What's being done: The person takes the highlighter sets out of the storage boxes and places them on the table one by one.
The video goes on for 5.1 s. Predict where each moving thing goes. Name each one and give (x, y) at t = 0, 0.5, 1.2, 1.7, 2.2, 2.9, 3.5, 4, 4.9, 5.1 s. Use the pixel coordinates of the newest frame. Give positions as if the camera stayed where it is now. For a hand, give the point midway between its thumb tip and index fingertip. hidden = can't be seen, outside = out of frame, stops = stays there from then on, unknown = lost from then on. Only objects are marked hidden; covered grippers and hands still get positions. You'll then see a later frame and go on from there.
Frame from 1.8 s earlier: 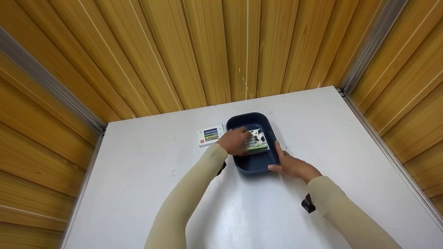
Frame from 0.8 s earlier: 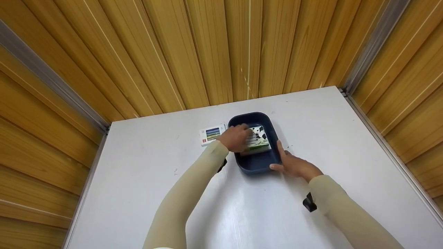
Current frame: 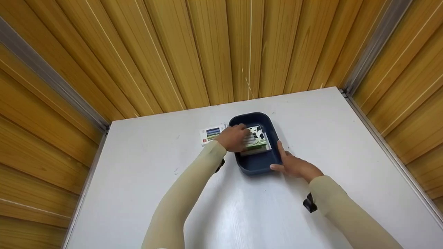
green cow-print highlighter box: (249, 138) (247, 138) (246, 139) (245, 139) (242, 138) (238, 138) (235, 138) (230, 139) (226, 141) (224, 141)
left hand: (252, 143) (250, 143) (249, 144) (247, 144) (245, 144) (241, 144) (238, 143) (235, 144) (230, 144) (230, 145)

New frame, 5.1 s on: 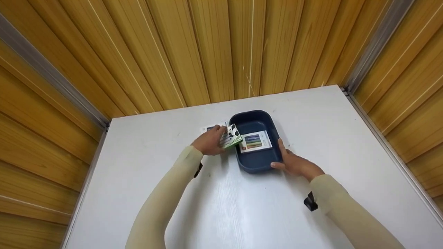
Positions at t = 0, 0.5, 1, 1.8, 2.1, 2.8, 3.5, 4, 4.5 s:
green cow-print highlighter box: (225, 138) (222, 139) (220, 139) (217, 141) (215, 142) (217, 146) stops
left hand: (230, 142) (227, 143) (226, 144) (221, 144) (220, 146) (222, 149) stops

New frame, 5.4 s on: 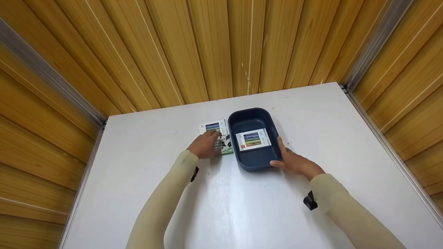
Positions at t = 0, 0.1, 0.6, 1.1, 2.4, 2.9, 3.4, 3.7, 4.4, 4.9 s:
left hand: (225, 144) (225, 144) (227, 141) (230, 140) (236, 137) (239, 137) (242, 138) (243, 138) (247, 139) (249, 140)

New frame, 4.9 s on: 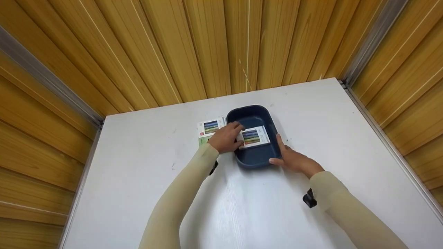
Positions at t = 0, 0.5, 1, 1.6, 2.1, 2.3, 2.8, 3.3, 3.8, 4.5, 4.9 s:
left hand: (248, 138) (250, 139) (252, 140) stops

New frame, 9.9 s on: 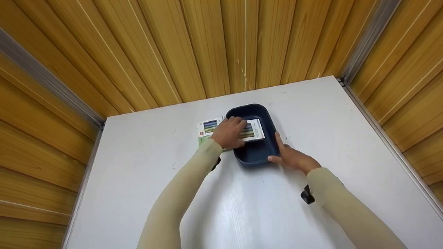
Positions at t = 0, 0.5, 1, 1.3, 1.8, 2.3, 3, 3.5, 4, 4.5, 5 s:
white highlighter box with colored pens: (246, 131) (244, 130) (242, 132) (242, 133) (241, 133) (240, 133) (238, 135) (236, 135) (234, 136) (231, 137) (230, 137)
left hand: (249, 135) (247, 136) (246, 137) (246, 137) (245, 138) (243, 138) (241, 139) (239, 140) (238, 140) (236, 142) (234, 142)

